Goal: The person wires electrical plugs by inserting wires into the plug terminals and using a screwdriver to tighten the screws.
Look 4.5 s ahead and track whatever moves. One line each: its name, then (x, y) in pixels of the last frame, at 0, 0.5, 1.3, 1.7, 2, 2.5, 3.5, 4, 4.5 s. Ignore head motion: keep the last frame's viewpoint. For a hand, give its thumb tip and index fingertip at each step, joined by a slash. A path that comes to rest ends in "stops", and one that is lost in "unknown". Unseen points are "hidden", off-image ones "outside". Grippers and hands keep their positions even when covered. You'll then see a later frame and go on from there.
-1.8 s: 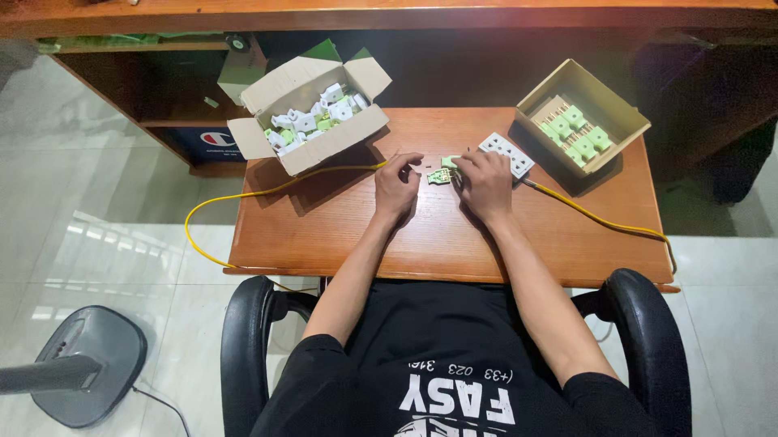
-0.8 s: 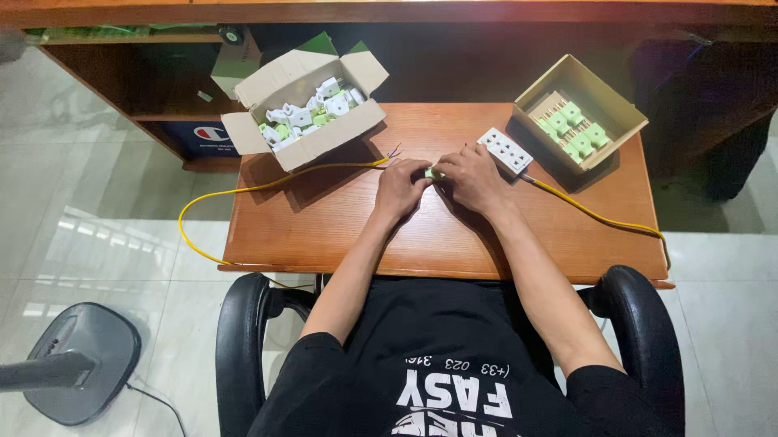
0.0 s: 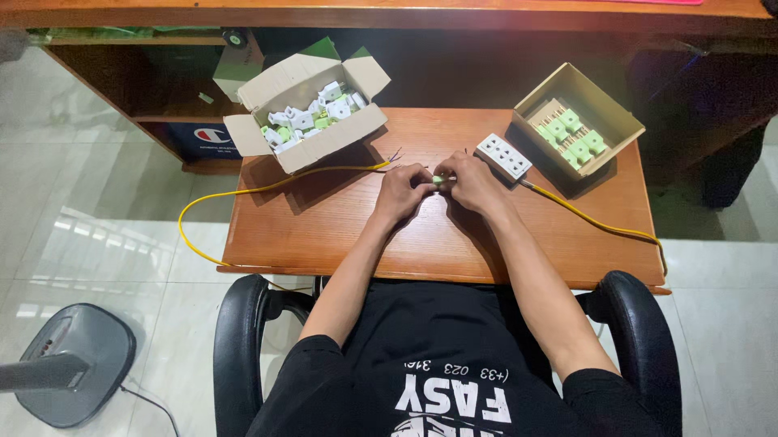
green plug body with metal prongs: (439, 181) (409, 156) (421, 160) (429, 168) (431, 169) (433, 173) (473, 177) (439, 179) (426, 175)
left hand: (435, 187)/(434, 179) (413, 168)/(406, 156) (427, 172)/(418, 163) (431, 179)/(427, 168) (432, 180)/(428, 170) (431, 187)/(433, 171) (394, 166)/(395, 153) (429, 185)/(436, 176) (424, 180)/(422, 168)
right hand: (441, 187)/(436, 175) (437, 162)/(428, 150) (425, 171)/(437, 171) (423, 176)/(435, 175) (426, 174)/(438, 174) (426, 178)/(437, 163) (475, 177)/(476, 172) (457, 187)/(456, 170) (408, 228)/(412, 228)

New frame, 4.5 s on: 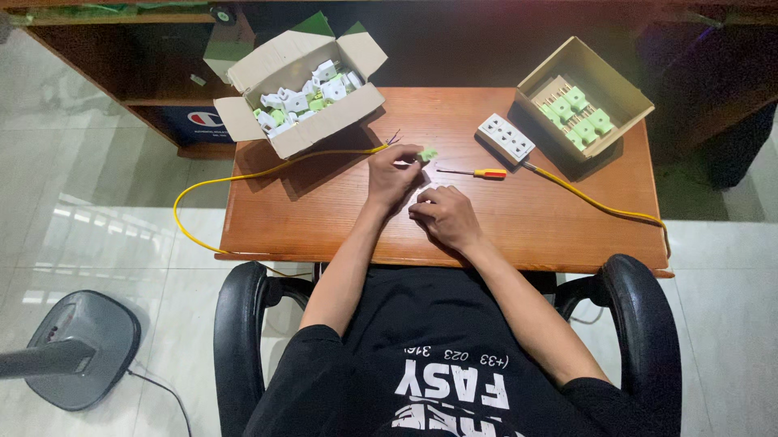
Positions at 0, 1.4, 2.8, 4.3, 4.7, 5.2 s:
green plug body with metal prongs: (427, 155) (448, 175) (452, 173) (455, 145) stops
left hand: (425, 161)/(423, 148) (450, 187)/(443, 171) (451, 187)/(447, 171) (431, 166)/(395, 131) (399, 150)/(398, 141) (409, 146)/(409, 139)
right hand: (409, 211)/(412, 210) (448, 178)/(451, 181) (449, 176)/(461, 174) (449, 148)/(454, 142) (446, 150)/(452, 141) (451, 148)/(454, 135)

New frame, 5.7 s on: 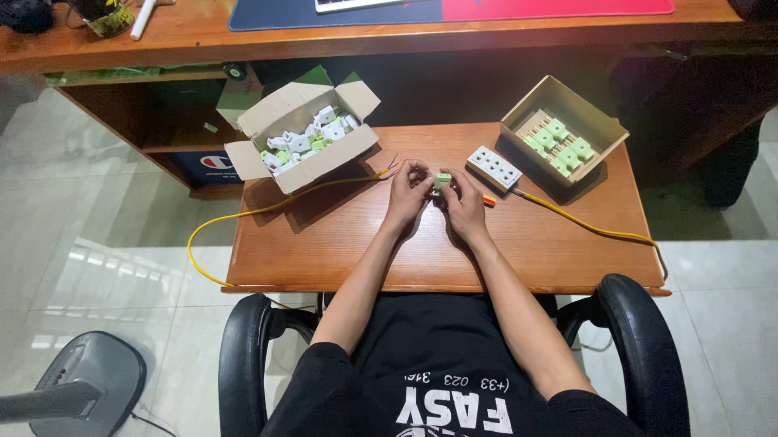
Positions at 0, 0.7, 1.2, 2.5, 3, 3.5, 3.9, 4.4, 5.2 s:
green plug body with metal prongs: (442, 181) (442, 182) (439, 181) (441, 182) (439, 180) (428, 180) stops
red and yellow screwdriver: (484, 199) (484, 199) (484, 199) (484, 199) (484, 199) (455, 193) (453, 205) stops
left hand: (430, 178)/(426, 167) (432, 182)/(432, 172) (435, 192)/(438, 168) (445, 193)/(441, 176) (446, 190)/(441, 180) (435, 189)/(424, 181) (430, 185)/(419, 177) (431, 189)/(423, 179) (431, 191)/(422, 184)
right hand: (440, 183)/(441, 166) (440, 187)/(440, 170) (436, 186)/(440, 175) (442, 185)/(442, 174) (442, 184)/(440, 176) (452, 202)/(451, 194) (461, 212)/(452, 203) (455, 204)/(452, 199) (458, 203)/(458, 195)

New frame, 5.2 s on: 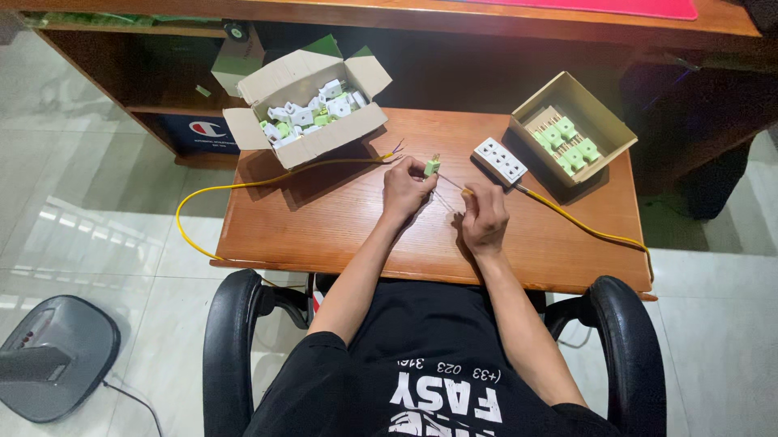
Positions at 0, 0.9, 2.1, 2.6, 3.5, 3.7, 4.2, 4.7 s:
right hand: (466, 192)/(466, 184) (469, 189)/(478, 188) (466, 189)/(480, 188) (466, 189)/(481, 187) (467, 189)/(480, 186) (467, 190)/(481, 183) (465, 189)/(482, 183) (467, 187)/(480, 196)

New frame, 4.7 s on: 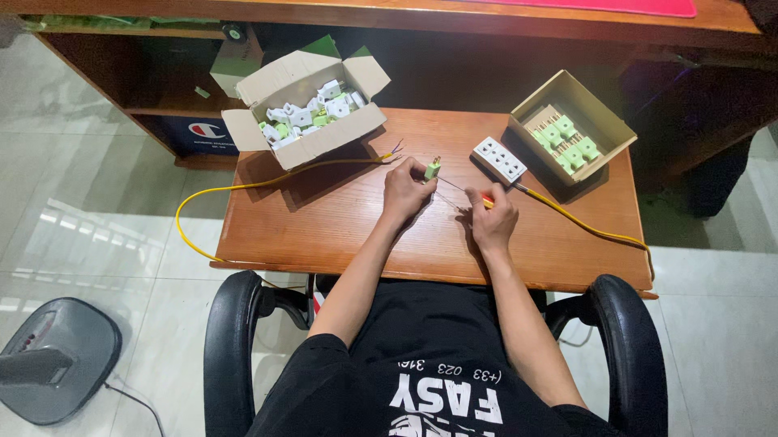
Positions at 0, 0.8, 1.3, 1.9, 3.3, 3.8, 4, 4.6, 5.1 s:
red and yellow screwdriver: (469, 193) (470, 187) (469, 189) (468, 190) (467, 189) (478, 184) (462, 178) (447, 160) (447, 160)
right hand: (465, 186)/(478, 195) (470, 188)/(482, 180) (473, 184)/(480, 191) (469, 186)/(478, 192) (469, 187)/(477, 192) (488, 186)/(487, 181) (464, 189)/(463, 179) (444, 183)/(445, 176) (439, 182)/(446, 163)

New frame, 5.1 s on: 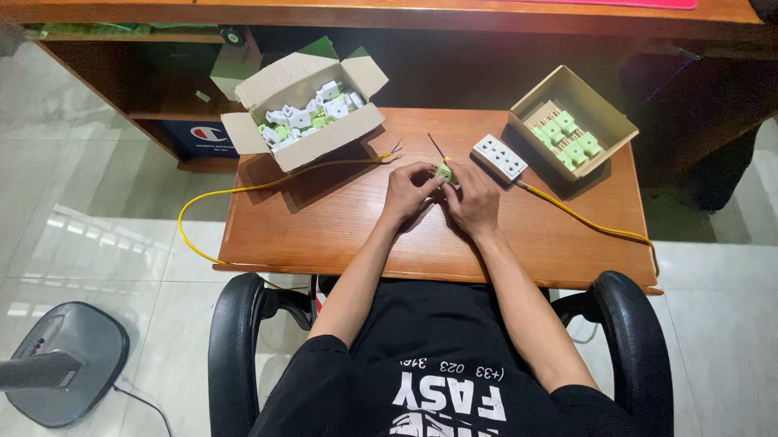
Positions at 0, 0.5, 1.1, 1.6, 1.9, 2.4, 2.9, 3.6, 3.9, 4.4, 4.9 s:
green plug body with metal prongs: (442, 174) (472, 164) (567, 112) (562, 118) (562, 118) hidden hidden hidden hidden hidden hidden
left hand: (444, 179)/(440, 168) (441, 172)/(441, 161) (443, 174)/(443, 163) (442, 173)/(443, 161) (442, 174)/(444, 162) (442, 175)/(444, 162) (442, 175)/(444, 162) (326, 96)/(328, 85) (327, 120)/(325, 106) (320, 120)/(329, 111) (309, 123)/(310, 90)
right hand: (439, 181)/(446, 161) (467, 169)/(475, 153) (571, 119)/(574, 112) (567, 129)/(561, 124) (570, 132)/(562, 126) (534, 116)/(535, 111) (442, 183)/(440, 167) stops

